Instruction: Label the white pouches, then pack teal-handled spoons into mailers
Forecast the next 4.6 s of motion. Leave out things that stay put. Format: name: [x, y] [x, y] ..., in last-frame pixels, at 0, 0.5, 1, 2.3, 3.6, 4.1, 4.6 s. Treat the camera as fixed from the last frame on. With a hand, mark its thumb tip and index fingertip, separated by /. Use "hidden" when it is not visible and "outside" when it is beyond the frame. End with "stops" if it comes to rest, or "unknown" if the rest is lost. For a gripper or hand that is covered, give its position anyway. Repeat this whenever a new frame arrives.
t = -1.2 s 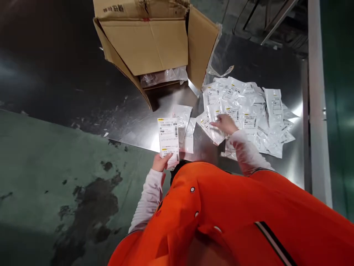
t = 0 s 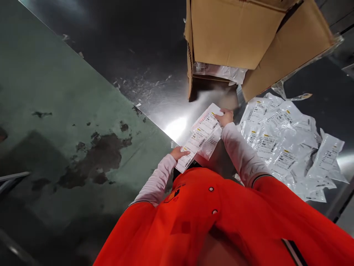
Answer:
strip of shipping labels: [189, 151] [183, 152] [187, 148] [199, 167] [186, 151] [183, 142] [175, 138]
white pouch: [206, 123] [204, 123] [262, 124] [294, 145] hidden hidden hidden
white pouch: [210, 146] [210, 146] [210, 146] [210, 146] hidden [310, 150] [310, 150]
single shipping label: [206, 126] [205, 123] [257, 128] [293, 146] hidden hidden hidden
left hand: [192, 154]/[189, 152] [183, 159]/[181, 157] [187, 158]/[183, 154] [205, 171]/[199, 164] [186, 161]/[181, 156] [182, 150]/[179, 148] [176, 144]/[172, 144]
right hand: [214, 112]/[222, 109] [208, 114]/[215, 108] [283, 120]/[288, 121] [215, 127]/[216, 127] unknown

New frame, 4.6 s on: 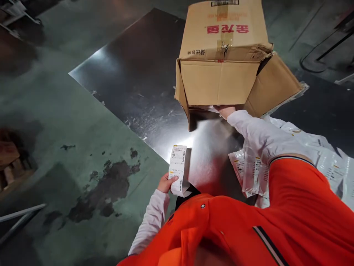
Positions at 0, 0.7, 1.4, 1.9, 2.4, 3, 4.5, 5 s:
strip of shipping labels: [179, 169] [176, 172] [167, 168] [171, 158] [162, 166] [196, 182] [185, 189] [185, 188]
white pouch: hidden [202, 135] [185, 154] [171, 135] stops
white pouch: hidden [200, 150] [205, 160] [197, 149] [181, 152] stops
white pouch: hidden [207, 160] [218, 169] [208, 163] [212, 159] [209, 154] stops
left hand: [179, 177]/[176, 175] [178, 184]/[175, 179] [171, 179]/[169, 172] [171, 153]/[168, 151] [164, 174]/[163, 171] [197, 201]/[196, 188] [185, 199]/[185, 195] [183, 180]/[179, 179]
right hand: [217, 111]/[213, 109] [203, 141]/[209, 139] [181, 146]/[179, 144] [200, 148]/[197, 144] [213, 157]/[212, 148] [200, 188]/[201, 181] [201, 159]/[203, 147] [181, 185]/[182, 178]

